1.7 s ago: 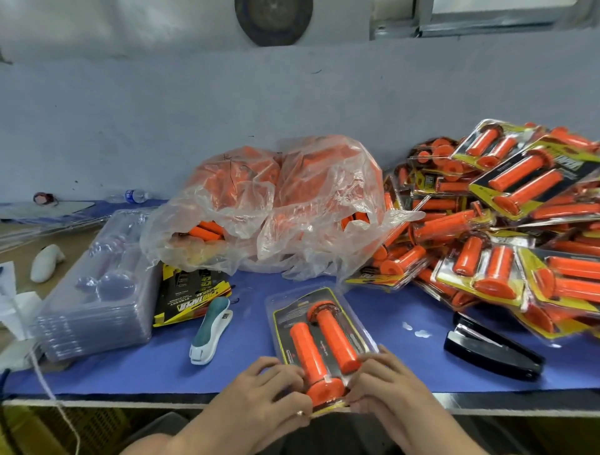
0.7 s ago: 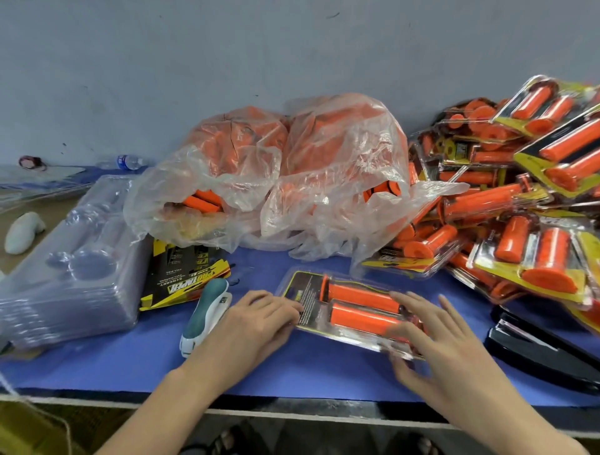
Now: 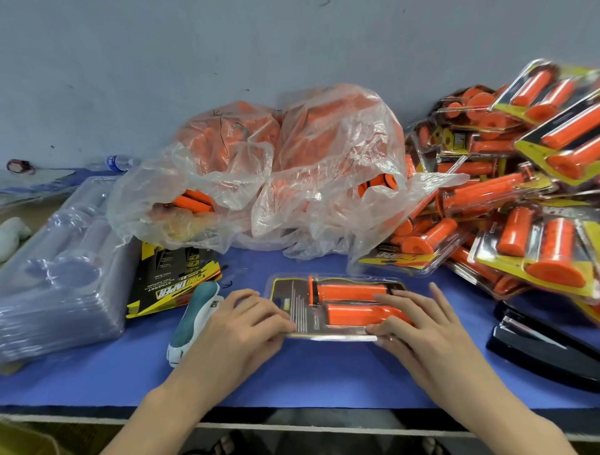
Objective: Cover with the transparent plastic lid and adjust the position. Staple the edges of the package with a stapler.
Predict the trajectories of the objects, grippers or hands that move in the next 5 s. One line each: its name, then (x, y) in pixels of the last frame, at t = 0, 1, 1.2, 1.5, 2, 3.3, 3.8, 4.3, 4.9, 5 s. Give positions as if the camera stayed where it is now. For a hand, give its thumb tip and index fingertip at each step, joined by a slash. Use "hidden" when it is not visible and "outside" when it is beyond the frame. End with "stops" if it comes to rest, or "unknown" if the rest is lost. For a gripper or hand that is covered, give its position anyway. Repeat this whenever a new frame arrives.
blister pack of two orange grips: (339, 307) (321, 301) (325, 303) (326, 303) (327, 297) (332, 298) (334, 300) (332, 302) (319, 345) (316, 342)
teal and white stapler: (193, 320) (193, 320) (193, 320) (214, 294) (241, 350) (307, 370) (218, 331) (196, 323) stops
left hand: (284, 330)/(290, 330) (311, 332)/(322, 328) (322, 331)/(324, 334) (240, 285)/(219, 276) (245, 306)/(256, 348) (331, 321)/(328, 364) (236, 297)/(214, 336) (313, 348)/(315, 325) (269, 329)/(272, 337) (273, 322)/(279, 329)
right hand: (384, 335)/(381, 336) (356, 352)/(358, 351) (349, 353)/(336, 337) (346, 350)/(336, 340) (343, 337)/(344, 335) (332, 357)/(328, 318) (340, 343)/(335, 339) (346, 339)/(337, 332) (384, 372)/(355, 336) (362, 372)/(352, 346)

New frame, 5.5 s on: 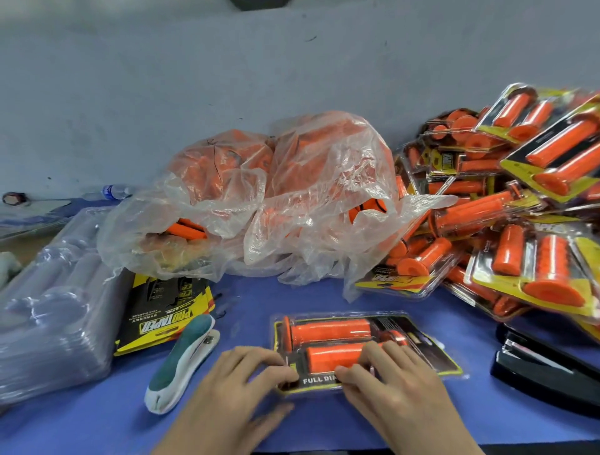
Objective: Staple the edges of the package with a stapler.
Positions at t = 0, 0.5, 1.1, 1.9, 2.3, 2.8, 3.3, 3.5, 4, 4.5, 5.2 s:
blister pack of two orange grips: (361, 347) (357, 345) (361, 355) (350, 341) (324, 338) (316, 334) (308, 326) (302, 325) (304, 324) (305, 325) (312, 317)
teal and white stapler: (183, 362) (183, 362) (183, 362) (183, 362) (183, 362) (196, 343) (206, 387) (278, 439) (317, 404) (322, 404) (241, 400)
left hand: (292, 399)/(295, 385) (287, 383)/(287, 371) (284, 365)/(287, 371) (275, 359)/(273, 367) (244, 355)/(241, 361) (208, 349)/(180, 329) (201, 331)/(220, 369) (293, 381)/(306, 452) (355, 340)/(347, 384) (343, 349)/(348, 402) (276, 386)/(255, 393)
right hand: (343, 360)/(351, 374) (302, 364)/(308, 377) (329, 400)/(332, 403) (328, 363)/(339, 365) (376, 371)/(388, 381) (387, 372)/(366, 373) (349, 367)/(364, 381) (346, 364)/(367, 382) (346, 377)/(366, 383) (344, 396)/(338, 347) (355, 369)/(350, 353)

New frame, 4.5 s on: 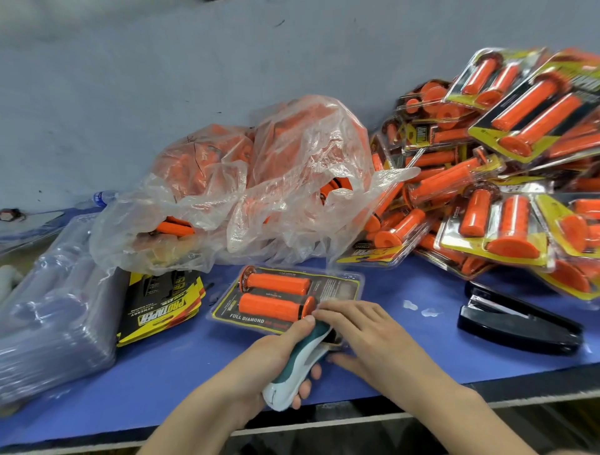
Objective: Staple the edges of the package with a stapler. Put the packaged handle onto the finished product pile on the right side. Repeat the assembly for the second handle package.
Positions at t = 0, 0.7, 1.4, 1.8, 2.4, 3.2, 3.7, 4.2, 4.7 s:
blister pack of two orange grips: (286, 300) (293, 293) (295, 278) (290, 289) (449, 191) hidden hidden hidden hidden
teal and white stapler: (298, 363) (229, 368) (173, 336) stops
clear plastic clamshell: hidden hidden hidden hidden hidden hidden (20, 272) (20, 283) (23, 285)
left hand: (318, 316)/(327, 363) (259, 354)/(245, 364) (247, 267)/(249, 276) (218, 261)/(269, 273) (384, 242)/(391, 249) (312, 188)/(321, 190) (36, 331)/(50, 298) (26, 352)/(47, 330) (23, 350)/(43, 332)
right hand: (325, 359)/(316, 316) (335, 335)/(329, 321) (319, 198)/(342, 127) (358, 271)/(324, 286) (563, 181)/(490, 188) (368, 218)/(362, 211) (82, 328)/(83, 311) (67, 350)/(69, 323) (68, 330)/(79, 305)

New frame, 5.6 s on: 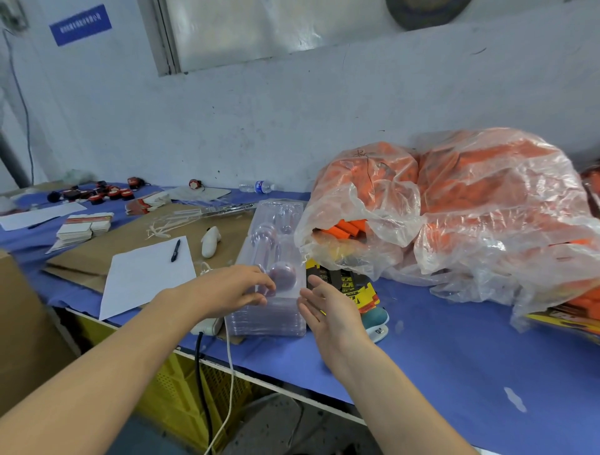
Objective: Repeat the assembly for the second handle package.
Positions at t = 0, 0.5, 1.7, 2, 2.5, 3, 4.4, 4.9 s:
clear plastic clamshell: (274, 253) (273, 254) (241, 165) (262, 37) (581, 301) outside outside outside
left hand: (267, 300)/(278, 292) (266, 298)/(279, 289) (178, 136)/(176, 140) outside (354, 246)/(360, 263) (427, 343)/(438, 369) (410, 321)/(407, 344) (416, 295)/(421, 320)
right hand: (313, 292)/(307, 279) (312, 301)/(310, 285) (314, 270)/(307, 259) (367, 148)/(365, 159) outside outside (507, 353)/(499, 334) (499, 325)/(486, 313)

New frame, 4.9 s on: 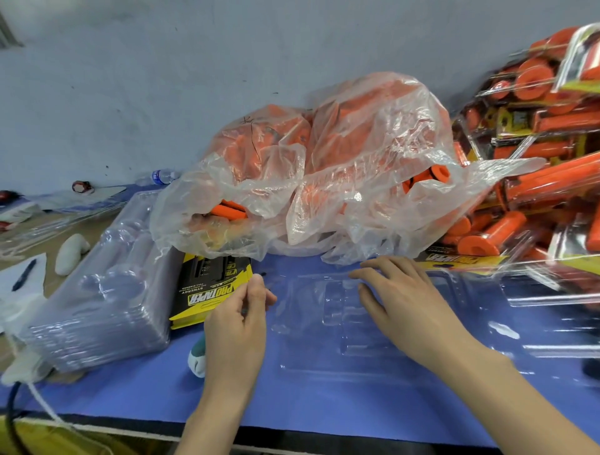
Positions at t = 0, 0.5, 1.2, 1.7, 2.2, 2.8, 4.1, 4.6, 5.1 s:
clear plastic clamshell: (441, 324) (475, 330) stops
black insert card with cutouts: hidden hidden (222, 291) (216, 279) (200, 272) (99, 56) (360, 319) (372, 320) (369, 324)
yellow and black ProTaper card: hidden hidden hidden (205, 312) (216, 291) (208, 267) (217, 275) stops
left hand: (256, 276)/(275, 303) (219, 243)/(230, 241) (219, 290)/(217, 294) (230, 285)/(199, 277) (214, 240)/(200, 269) outside/(16, 8) (297, 273)/(292, 293) (310, 285)/(288, 266) (313, 307)/(307, 286)
right hand: (366, 286)/(356, 274) (342, 256)/(333, 251) (308, 259)/(299, 253) (267, 284)/(255, 259) (235, 284)/(233, 252) (244, 291)/(224, 251) (517, 319)/(475, 323) (460, 306)/(447, 289) (455, 310)/(447, 291)

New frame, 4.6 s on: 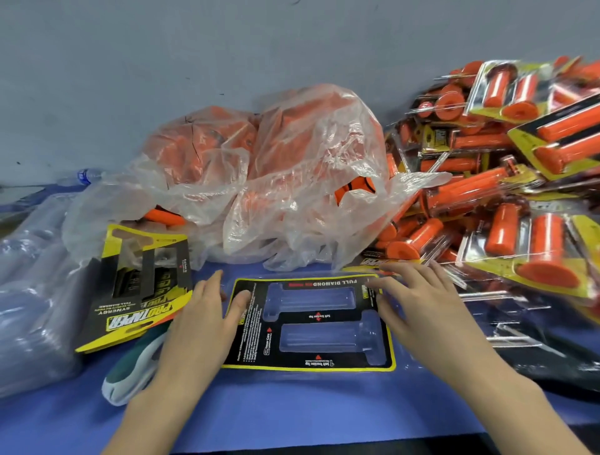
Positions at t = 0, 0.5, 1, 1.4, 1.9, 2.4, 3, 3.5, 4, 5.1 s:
orange handle grip: hidden hidden hidden hidden hidden hidden hidden hidden (340, 194) (266, 227)
left hand: (245, 292)/(225, 274) (248, 315)/(245, 293) (254, 306)/(253, 292) (370, 395)/(383, 377) (374, 397)/(381, 365) (238, 320)/(249, 302) (259, 275)/(275, 252) (335, 192)/(320, 197) (342, 193)/(349, 203) (262, 249)/(258, 238)
right hand: (384, 305)/(373, 291) (380, 309)/(374, 293) (380, 308)/(374, 295) (379, 309)/(373, 294) (372, 314)/(373, 295) (370, 293)/(361, 273) (304, 236)/(298, 204) (340, 236)/(339, 240) (351, 237)/(336, 228) (265, 258)/(268, 239)

